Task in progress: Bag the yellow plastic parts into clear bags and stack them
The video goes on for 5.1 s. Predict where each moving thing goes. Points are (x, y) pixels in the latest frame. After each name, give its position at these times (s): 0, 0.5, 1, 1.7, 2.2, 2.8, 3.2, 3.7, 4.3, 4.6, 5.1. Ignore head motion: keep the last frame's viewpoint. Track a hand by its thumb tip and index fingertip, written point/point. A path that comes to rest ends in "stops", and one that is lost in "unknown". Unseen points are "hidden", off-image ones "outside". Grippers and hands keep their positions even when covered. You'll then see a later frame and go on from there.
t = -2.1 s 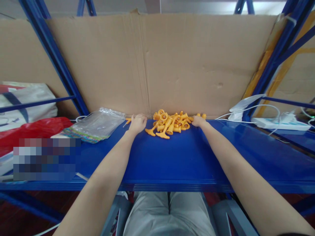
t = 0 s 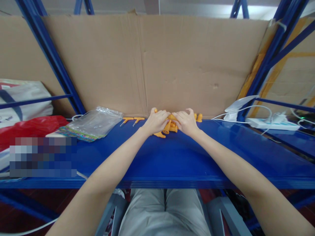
yellow T-handle corkscrew: (157, 113) (161, 119) (147, 114) (130, 118) stops
yellow plastic corkscrew sleeve: (174, 117) (176, 117) (206, 118) (207, 120) (206, 118) stops
left hand: (167, 119)/(169, 115) (171, 119)/(169, 122) (148, 108)/(147, 109) (134, 118)/(136, 116) (133, 119)/(136, 117) (134, 119)/(136, 118) (134, 121)/(137, 119) (134, 121)/(136, 120) (132, 124)/(134, 123) (134, 125)/(135, 124) (127, 126)/(129, 123)
right hand: (174, 118)/(170, 114) (181, 115)/(174, 113) (203, 120)/(204, 119) (203, 124)/(203, 122) (200, 123)/(201, 122) (199, 122)/(200, 121) (198, 122)/(200, 120) (199, 122)/(200, 121) (200, 123)/(200, 123) stops

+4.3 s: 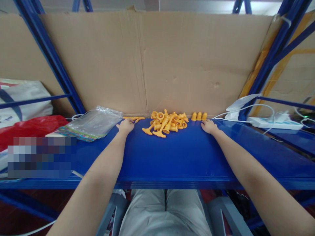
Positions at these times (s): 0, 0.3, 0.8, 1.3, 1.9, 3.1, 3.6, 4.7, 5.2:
yellow T-handle corkscrew: hidden hidden hidden hidden hidden hidden (181, 118) (189, 115) (158, 110)
yellow plastic corkscrew sleeve: hidden hidden hidden hidden hidden hidden (188, 122) (199, 109) (176, 116)
left hand: (132, 124)/(134, 122) (134, 124)/(135, 123) (127, 125)/(130, 122) (127, 125)/(130, 121) (135, 120)/(140, 118) (136, 121)/(143, 119) (137, 121)/(144, 119) (153, 114)/(160, 110) (167, 117)/(171, 112)
right hand: (201, 123)/(201, 122) (201, 123)/(201, 123) (201, 123)/(201, 123) (202, 123)/(201, 123) (186, 124)/(183, 119) (182, 124)/(187, 125) (187, 125)/(189, 123) (203, 109)/(197, 105) (176, 118)/(175, 114)

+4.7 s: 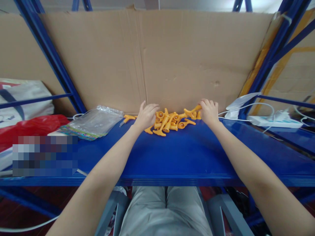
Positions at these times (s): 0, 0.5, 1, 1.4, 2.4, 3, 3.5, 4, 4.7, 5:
yellow T-handle corkscrew: (189, 113) (158, 109) (157, 112) (157, 114) (156, 123) (151, 112) (137, 113) (135, 114) (135, 116) (135, 116)
yellow plastic corkscrew sleeve: (198, 108) (176, 114) (175, 115) (174, 115) (172, 119) (198, 110) (191, 115) stops
left hand: (154, 113)/(160, 109) (167, 116)/(170, 111) (165, 117)/(167, 116) (167, 117)/(167, 119) (170, 122)/(167, 127) (155, 108)/(155, 112) (139, 116)/(141, 114) (137, 120)/(139, 116) (134, 123)/(137, 119) (133, 123)/(135, 120)
right hand: (202, 108)/(197, 104) (176, 117)/(175, 113) (175, 117)/(173, 112) (178, 115)/(173, 112) (177, 118)/(170, 115) (193, 111)/(197, 114) (188, 118)/(190, 118) (189, 119)/(186, 119) (190, 124)/(188, 122) (191, 123)/(188, 118)

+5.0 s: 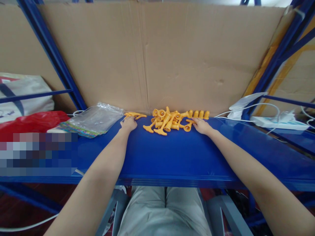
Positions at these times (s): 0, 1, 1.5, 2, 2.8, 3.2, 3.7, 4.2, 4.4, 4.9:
yellow T-handle corkscrew: (191, 121) (194, 123) (195, 123) (184, 119) (162, 113) (161, 114) (162, 118) (161, 120) (153, 116) (133, 111)
yellow plastic corkscrew sleeve: (188, 128) (192, 131) (196, 131) (190, 127) (178, 118) (178, 116) (176, 116) (179, 115) (195, 109) (199, 113)
left hand: (134, 121)/(135, 118) (136, 121)/(138, 117) (135, 122)/(139, 121) (139, 113)/(141, 111) (171, 119)/(174, 117) (173, 118)/(176, 116) (175, 120)/(175, 121) (170, 120)/(170, 121) (160, 115)/(159, 114) (133, 112)/(135, 111)
right hand: (193, 123)/(190, 118) (191, 125)/(190, 126) (193, 127)/(193, 129) unknown

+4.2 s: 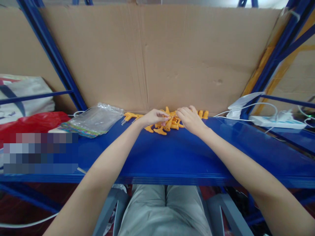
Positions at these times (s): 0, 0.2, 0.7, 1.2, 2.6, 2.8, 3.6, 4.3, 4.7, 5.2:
yellow T-handle corkscrew: (160, 119) (152, 115) (133, 111) (129, 115) hidden hidden hidden hidden hidden hidden
yellow plastic corkscrew sleeve: (178, 114) (194, 108) (197, 112) (197, 113) (190, 114) hidden hidden hidden hidden hidden
yellow T-handle corkscrew: hidden hidden hidden hidden hidden hidden hidden (180, 116) (179, 109) (158, 105)
yellow plastic corkscrew sleeve: hidden hidden hidden hidden hidden hidden hidden (186, 113) (189, 108) (175, 108)
left hand: (170, 120)/(169, 120) (159, 114)/(159, 113) (133, 112)/(135, 111) (133, 119)/(135, 116) (131, 120)/(134, 118) (131, 120)/(134, 117) (131, 118)/(135, 116) (134, 114)/(140, 112) (150, 111)/(156, 107) (165, 113)/(171, 106)
right hand: (180, 115)/(176, 115) (192, 109)/(190, 107) (196, 113)/(195, 111) (196, 114)/(195, 112) (186, 114)/(185, 114) unknown

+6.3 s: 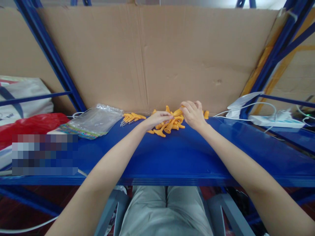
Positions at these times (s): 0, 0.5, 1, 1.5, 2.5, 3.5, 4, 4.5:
yellow T-handle corkscrew: (161, 119) (160, 121) (160, 118) (146, 107) (132, 113) (136, 116) (134, 115) (132, 116)
yellow plastic corkscrew sleeve: (178, 112) (174, 115) (187, 108) (190, 118) (185, 116) stops
left hand: (174, 117)/(173, 121) (171, 119)/(170, 122) (170, 116)/(168, 118) (149, 104)/(148, 104) (136, 118)/(136, 114) (140, 123)/(144, 120) stops
right hand: (183, 111)/(177, 110) (178, 116)/(175, 111) (190, 109)/(189, 108) (191, 121)/(191, 120) (184, 122)/(183, 120) (185, 123)/(183, 120) (186, 123)/(184, 120) (181, 121)/(178, 119)

